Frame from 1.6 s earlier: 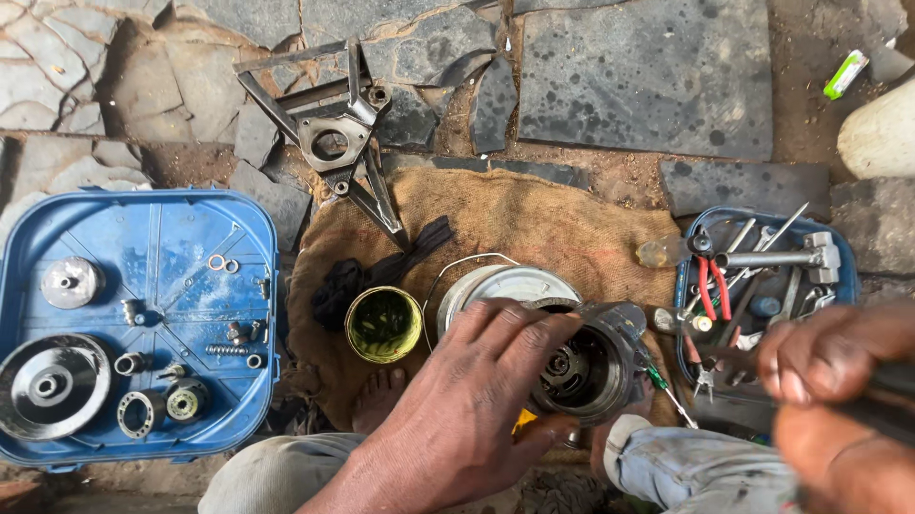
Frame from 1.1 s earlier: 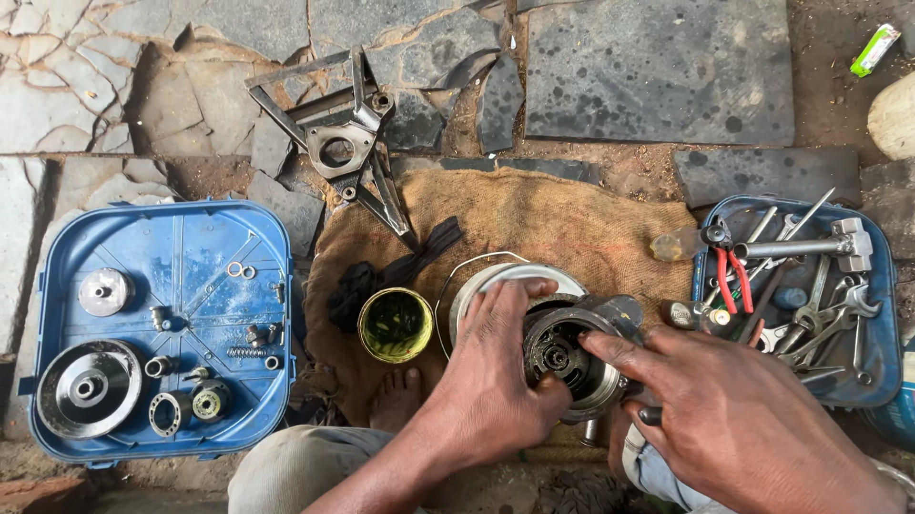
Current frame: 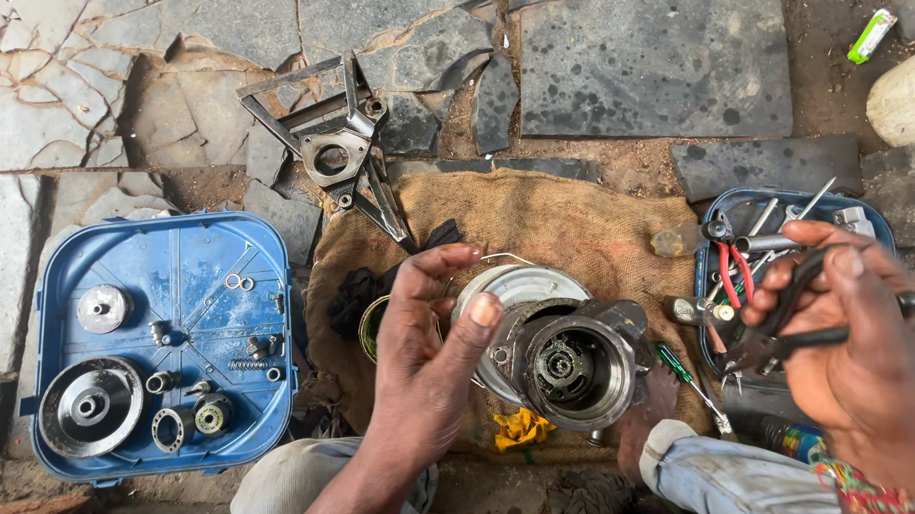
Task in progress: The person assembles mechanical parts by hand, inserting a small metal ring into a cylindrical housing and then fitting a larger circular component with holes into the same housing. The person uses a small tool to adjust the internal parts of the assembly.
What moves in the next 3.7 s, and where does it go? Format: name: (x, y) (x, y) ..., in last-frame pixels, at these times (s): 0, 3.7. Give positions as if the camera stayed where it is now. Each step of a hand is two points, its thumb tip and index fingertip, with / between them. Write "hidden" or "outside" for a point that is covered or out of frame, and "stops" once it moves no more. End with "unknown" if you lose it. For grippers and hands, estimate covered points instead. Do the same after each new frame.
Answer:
left hand: (490, 305)/(470, 254) (291, 403)/(248, 390)

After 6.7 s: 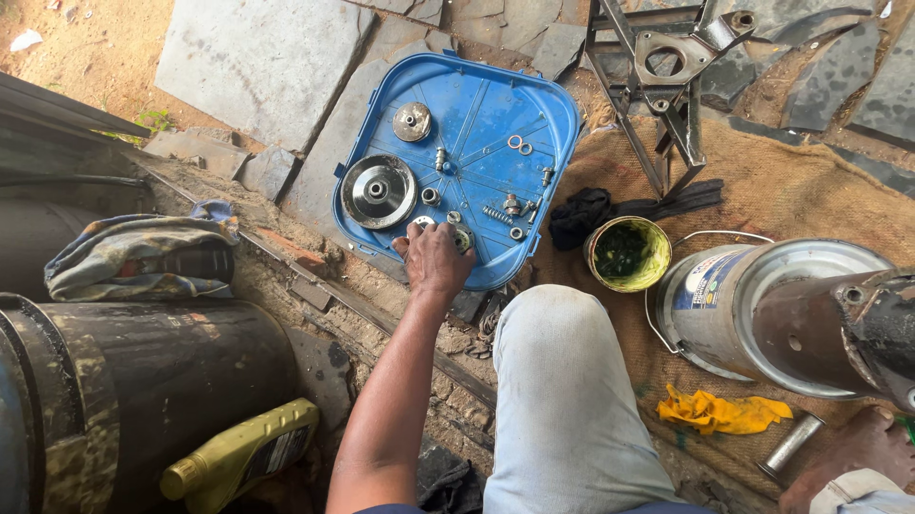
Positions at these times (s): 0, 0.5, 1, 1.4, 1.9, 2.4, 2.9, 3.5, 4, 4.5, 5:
perforated metal ring: (422, 227) (422, 227) (422, 227) (415, 225) outside outside outside outside outside outside outside
left hand: (475, 256)/(453, 237) (452, 260)/(429, 237) (442, 256)/(439, 254) (447, 245)/(438, 241) (723, 168)/(723, 146) (906, 250)/outside outside outside outside (900, 303)/(898, 257) (901, 317)/(901, 261)

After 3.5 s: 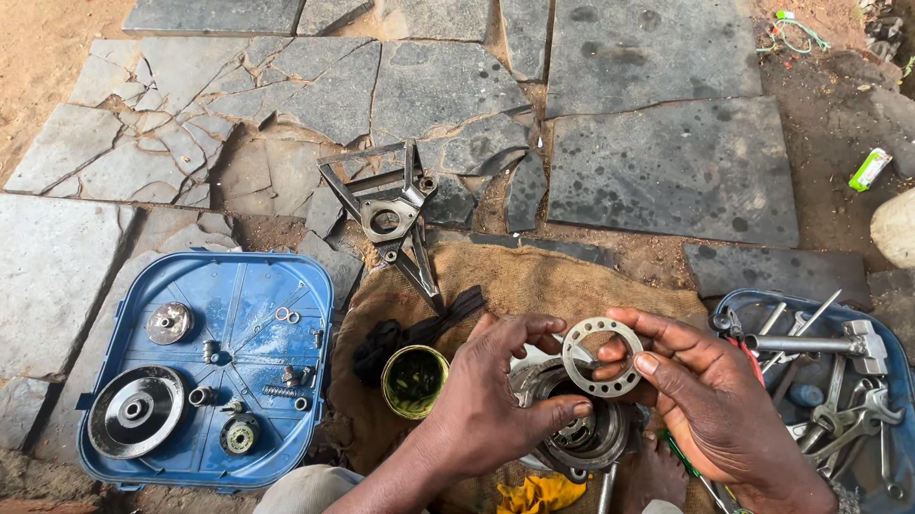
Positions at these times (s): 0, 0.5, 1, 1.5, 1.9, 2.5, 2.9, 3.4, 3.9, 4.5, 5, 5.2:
perforated metal ring: (602, 357) (595, 361) (592, 369) (598, 367) (605, 363) (603, 362) (602, 367) (599, 377) (588, 364) (604, 400) (597, 378) (597, 389)
left hand: (584, 415)/(557, 327) (565, 391)/(560, 335) (556, 382)/(550, 342) (560, 393)/(553, 344) (564, 386)/(556, 343) (564, 393)/(562, 339) (564, 400)/(563, 348) (561, 389)/(567, 347) (547, 367)/(552, 339) (571, 420)/(576, 369) (579, 423)/(566, 347) (577, 450)/(561, 364)
right hand: (644, 361)/(616, 322) (637, 363)/(610, 324) (632, 365)/(606, 330) (627, 364)/(605, 334) (629, 362)/(609, 331) (638, 359)/(610, 339) (631, 364)/(607, 343) (645, 364)/(614, 339) (640, 370)/(614, 350) (619, 375)/(589, 362) (623, 381)/(600, 352) (617, 394)/(599, 364)

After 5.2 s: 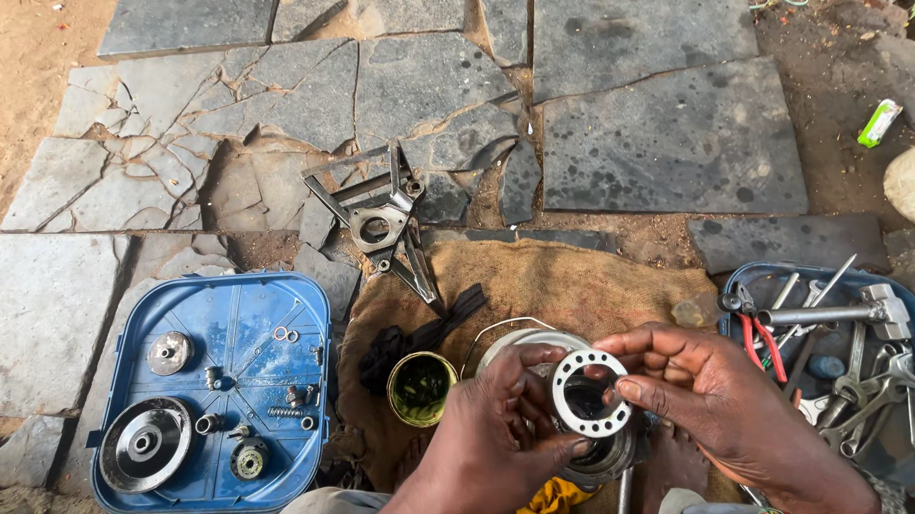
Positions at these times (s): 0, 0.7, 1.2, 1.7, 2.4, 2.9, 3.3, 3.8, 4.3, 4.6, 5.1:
perforated metal ring: (592, 393) (592, 409) (590, 416) (588, 413) (587, 414) (585, 426) (582, 423) (587, 438) (585, 443) (584, 440) (577, 434)
left hand: (581, 450)/(560, 359) (595, 502)/(583, 430) (579, 508)/(565, 441) (578, 513)/(569, 429) (560, 512)/(567, 429) (558, 513)/(558, 450) (552, 510)/(555, 444) outside/(552, 460) (560, 510)/(563, 453) outside/(559, 458) outside/(550, 457)
right hand: (622, 385)/(602, 353) (608, 392)/(599, 361) (607, 401)/(602, 363) (603, 398)/(597, 362) (607, 401)/(597, 367) (608, 418)/(592, 379) (599, 415)/(594, 380) (606, 432)/(610, 378) (605, 434)/(610, 341) (602, 439)/(614, 326) (599, 428)/(616, 321)

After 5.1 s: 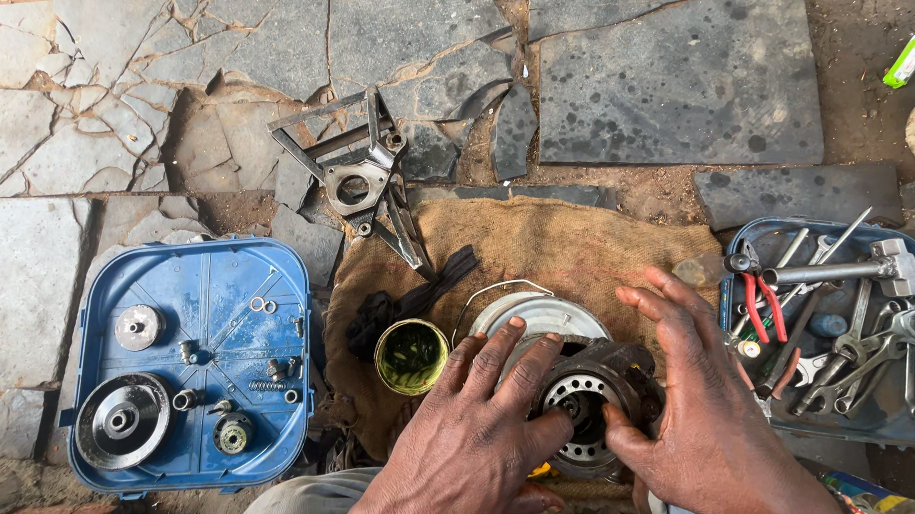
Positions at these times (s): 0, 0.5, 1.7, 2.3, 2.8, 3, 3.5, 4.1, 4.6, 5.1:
left hand: (551, 513)/(550, 441) (555, 513)/(552, 438) outside/(562, 427) (554, 512)/(563, 425) outside/(559, 436) outside/(556, 439) outside/(558, 436) outside/(561, 428) outside/(554, 446) outside/(563, 436)
right hand: (605, 407)/(628, 292) (590, 399)/(628, 271) (596, 409)/(609, 286) (597, 413)/(609, 298) outside/(599, 429) outside/(618, 428) (627, 487)/(609, 433) (621, 486)/(606, 440) (622, 483)/(607, 433) (614, 494)/(605, 441)

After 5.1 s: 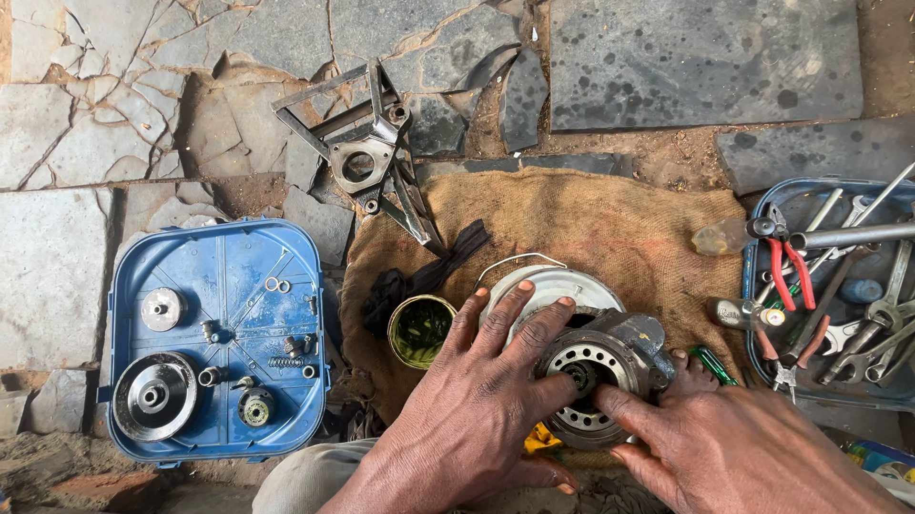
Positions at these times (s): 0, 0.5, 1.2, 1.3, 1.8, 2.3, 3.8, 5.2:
left hand: (566, 493)/(572, 401) (579, 494)/(561, 384) (583, 497)/(562, 386) (581, 498)/(562, 383) (574, 488)/(557, 386) (573, 484)/(560, 395) (567, 481)/(552, 374) (565, 452)/(548, 357)
right hand: (629, 459)/(620, 407) (607, 434)/(612, 415) (591, 432)/(610, 423) (592, 434)/(611, 424) (596, 430)/(620, 422) (642, 489)/(621, 400) (654, 459)/(631, 393) (643, 471)/(615, 414)

